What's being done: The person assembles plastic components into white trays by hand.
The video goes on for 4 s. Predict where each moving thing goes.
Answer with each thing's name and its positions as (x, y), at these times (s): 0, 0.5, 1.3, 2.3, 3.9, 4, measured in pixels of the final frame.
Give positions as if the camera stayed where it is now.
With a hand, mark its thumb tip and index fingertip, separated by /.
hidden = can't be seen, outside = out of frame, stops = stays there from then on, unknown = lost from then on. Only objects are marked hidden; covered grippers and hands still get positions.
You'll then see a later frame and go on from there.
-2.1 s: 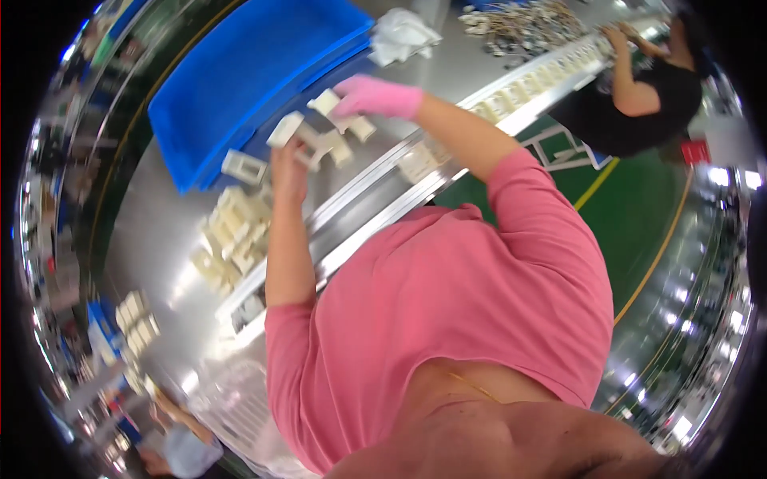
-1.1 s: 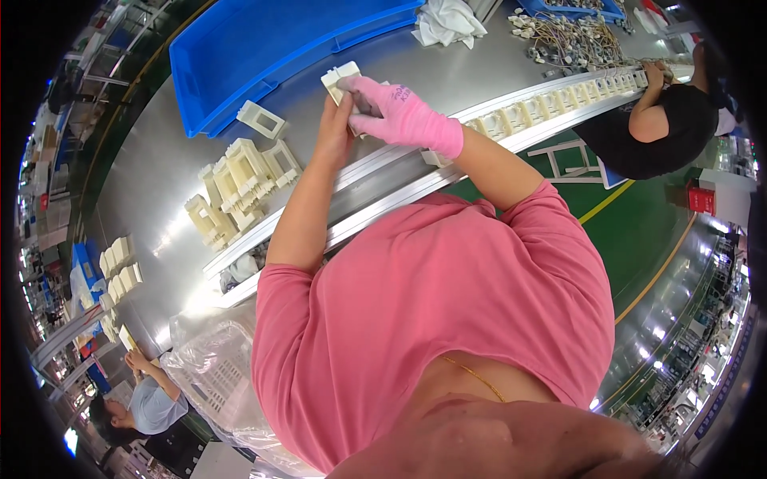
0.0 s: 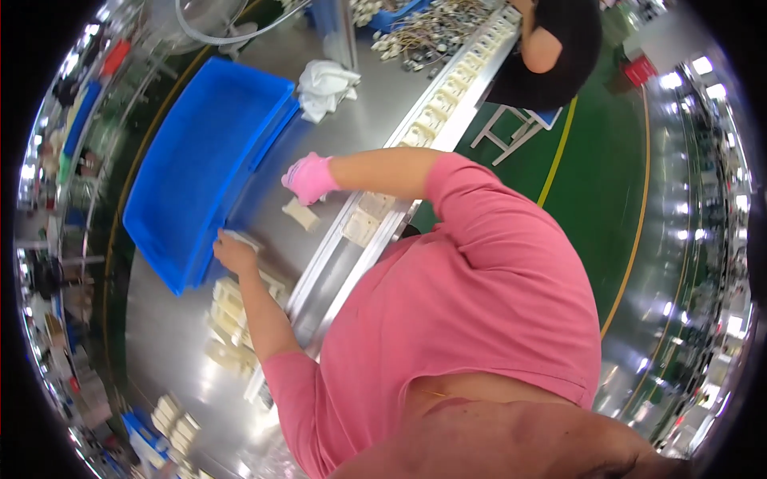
cream plastic frame: (243, 241) (249, 240) (259, 210) (286, 229) (345, 251) (345, 251)
cream plastic frame: (274, 289) (274, 289) (274, 289) hidden (255, 247) (256, 247)
small cream plastic cover: hidden hidden (278, 209) (293, 233) hidden hidden
left hand: (235, 242)/(216, 230) (241, 239)/(239, 240) (256, 216)/(265, 196) (281, 224)/(278, 207) (252, 249)/(253, 248) (251, 248)/(253, 248)
right hand: (307, 206)/(296, 188) (317, 201)/(304, 190) (281, 213)/(266, 187) (275, 214)/(249, 199) (303, 190)/(303, 184) (298, 188)/(299, 182)

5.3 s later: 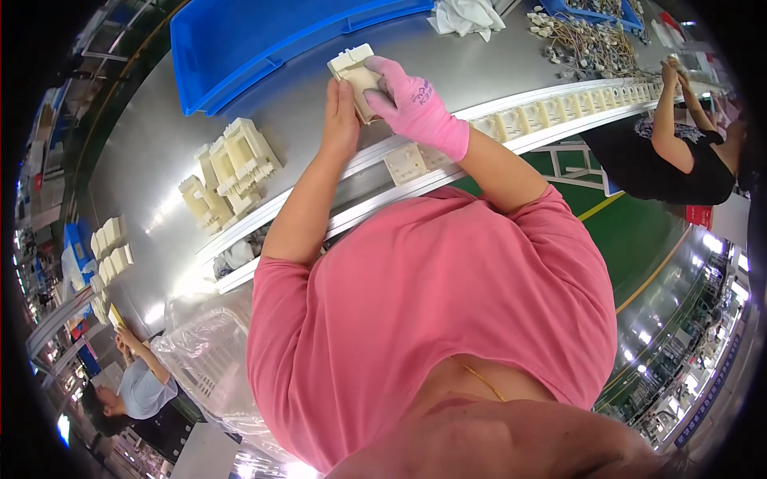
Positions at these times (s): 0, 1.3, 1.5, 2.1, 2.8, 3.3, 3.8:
cream plastic frame: (354, 69) (347, 177) (375, 176) stops
cream plastic frame: (246, 146) (246, 146) (246, 146) (318, 80) (344, 69) (336, 70) (345, 115)
small cream plastic cover: (373, 123) (373, 123) (373, 123) (361, 105) (346, 84) (347, 88) (355, 109)
left hand: (342, 81)/(354, 68) (240, 147)/(254, 131) (240, 159)/(249, 148) (302, 82)/(303, 72) (321, 86)/(323, 77) (329, 78)/(339, 65) (353, 107)/(363, 101)
right hand: (371, 96)/(373, 61) (336, 176)/(349, 158) (334, 143)/(344, 131) (358, 115)/(359, 104) (354, 89)/(360, 84) (355, 93)/(355, 59) (362, 90)/(344, 62)

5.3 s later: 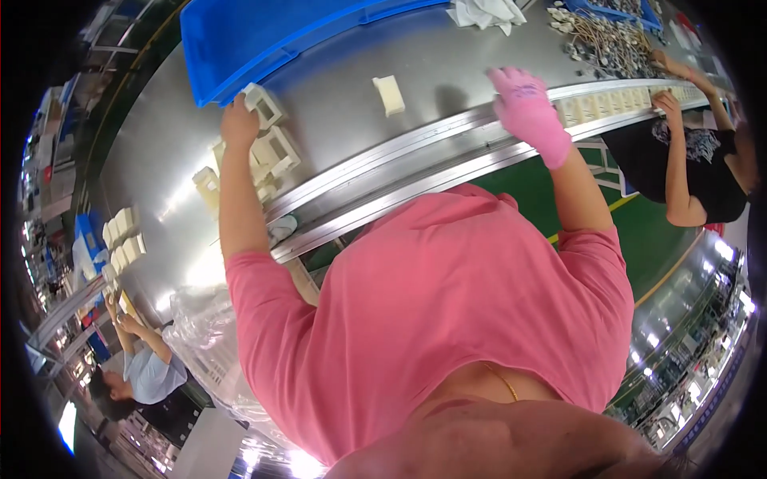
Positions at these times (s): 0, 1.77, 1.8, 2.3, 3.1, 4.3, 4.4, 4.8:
cream plastic frame: (260, 108) (382, 61) (381, 62) (373, 59) (387, 77) hidden hidden hidden
cream plastic frame: (280, 151) (280, 151) (280, 151) (280, 151) (280, 151) (322, 137) (329, 114) (367, 83)
small cream plastic cover: (388, 95) (392, 75) (390, 74) (380, 76) hidden hidden hidden hidden
small cream plastic cover: hidden hidden hidden hidden hidden (397, 71) (398, 73) (395, 90)
left hand: (254, 107)/(245, 95) (357, 74)/(362, 71) (362, 71)/(367, 66) (360, 66)/(372, 54) (385, 72)/(391, 65) (315, 120)/(317, 120) (317, 110)/(316, 107) (359, 66)/(368, 69)
right hand: (497, 100)/(490, 74) (401, 73)/(403, 67) (399, 74)/(401, 62) (388, 83)/(390, 51) (409, 79)/(396, 46) (402, 87)/(407, 72) (401, 81)/(406, 65) (405, 83)/(408, 90)

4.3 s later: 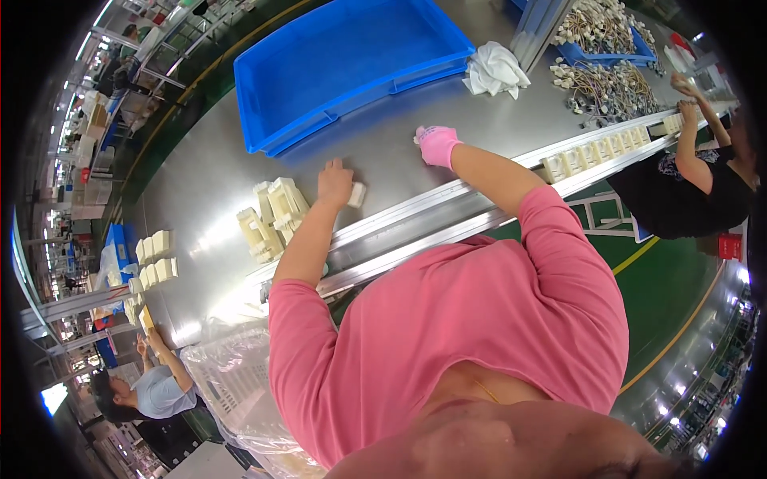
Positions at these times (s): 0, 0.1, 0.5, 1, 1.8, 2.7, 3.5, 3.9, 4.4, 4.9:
cream plastic frame: (354, 194) (360, 173) (392, 147) (403, 129) (434, 191) hidden hidden hidden hidden hidden
cream plastic frame: hidden hidden (294, 202) (294, 202) (294, 202) (302, 169) (386, 132) (387, 127) (404, 144) (485, 198)
small cream plastic cover: (419, 138) (420, 139) (415, 153) (408, 145) (437, 189) hidden hidden hidden hidden hidden
small cream plastic cover: hidden hidden hidden hidden (419, 143) (426, 139) (403, 145) (397, 145) (400, 151) hidden
left hand: (347, 180)/(349, 179) (350, 170)/(349, 167) (386, 132)/(393, 135) (393, 135)/(401, 124) (443, 186)/(449, 189) (298, 166)/(299, 158) (383, 134)/(386, 134) (380, 136)/(387, 122) (407, 147)/(411, 144) (408, 163)/(412, 164)
right hand: (423, 152)/(428, 138) (423, 147)/(426, 132) (422, 147)/(426, 153) (415, 152)/(417, 122) (447, 178)/(428, 154) (433, 153)/(433, 136) (408, 142)/(416, 140) (403, 149)/(404, 120) (419, 147)/(411, 113) (470, 193)/(476, 171)

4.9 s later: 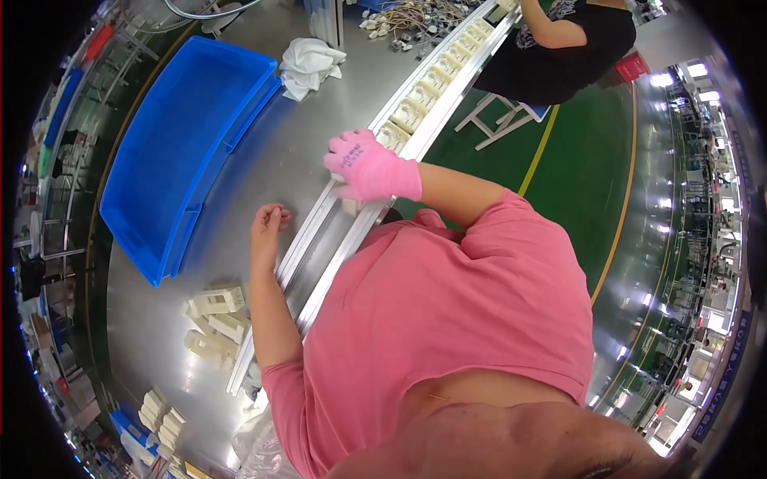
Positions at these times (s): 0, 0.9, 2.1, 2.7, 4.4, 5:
bunch of cream plastic frames: hidden hidden (328, 391) (344, 378) (317, 453) outside
clear plastic bag: (261, 443) (261, 443) (261, 443) (261, 443) outside outside
left hand: (278, 207)/(282, 204) (271, 225)/(264, 221) (339, 397)/(344, 394) (352, 378)/(361, 371) (330, 456)/(330, 452) outside
right hand: (343, 197)/(337, 172) (309, 180)/(284, 171) (303, 394)/(298, 387) (322, 386)/(319, 376) (300, 456)/(291, 450) outside

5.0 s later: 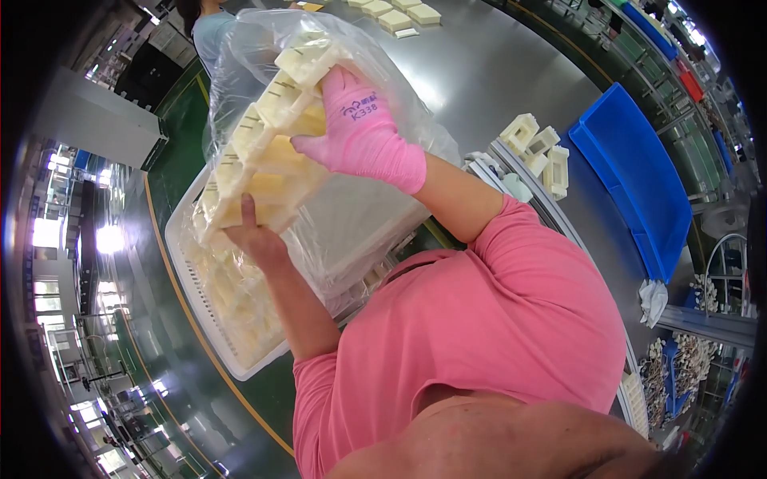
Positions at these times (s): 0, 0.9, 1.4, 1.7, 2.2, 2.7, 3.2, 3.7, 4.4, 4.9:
bunch of cream plastic frames: (273, 144) (363, 251) (584, 220) (605, 233) (603, 258) (609, 258) stops
clear plastic bag: (330, 132) (328, 181) (486, 144) (515, 160) (516, 144) (510, 153) (553, 178) (556, 177) (486, 230) (392, 195)
left hand: (249, 193)/(229, 184) (331, 309)/(273, 304) (552, 205)/(513, 166) (592, 223)/(565, 192) (611, 241)/(598, 236) (572, 172)/(574, 156) (612, 119)/(616, 104) (595, 182)/(612, 157) (483, 136)/(484, 96) (362, 146)/(375, 139)
right hand: (298, 139)/(321, 79) (418, 250)/(439, 186) (599, 222)/(619, 207) (624, 247)/(619, 237) (618, 268)/(621, 264) (602, 238)/(604, 218) (587, 182)/(606, 162) (624, 187)/(621, 153) (538, 186)/(531, 163) (374, 157)/(380, 127)

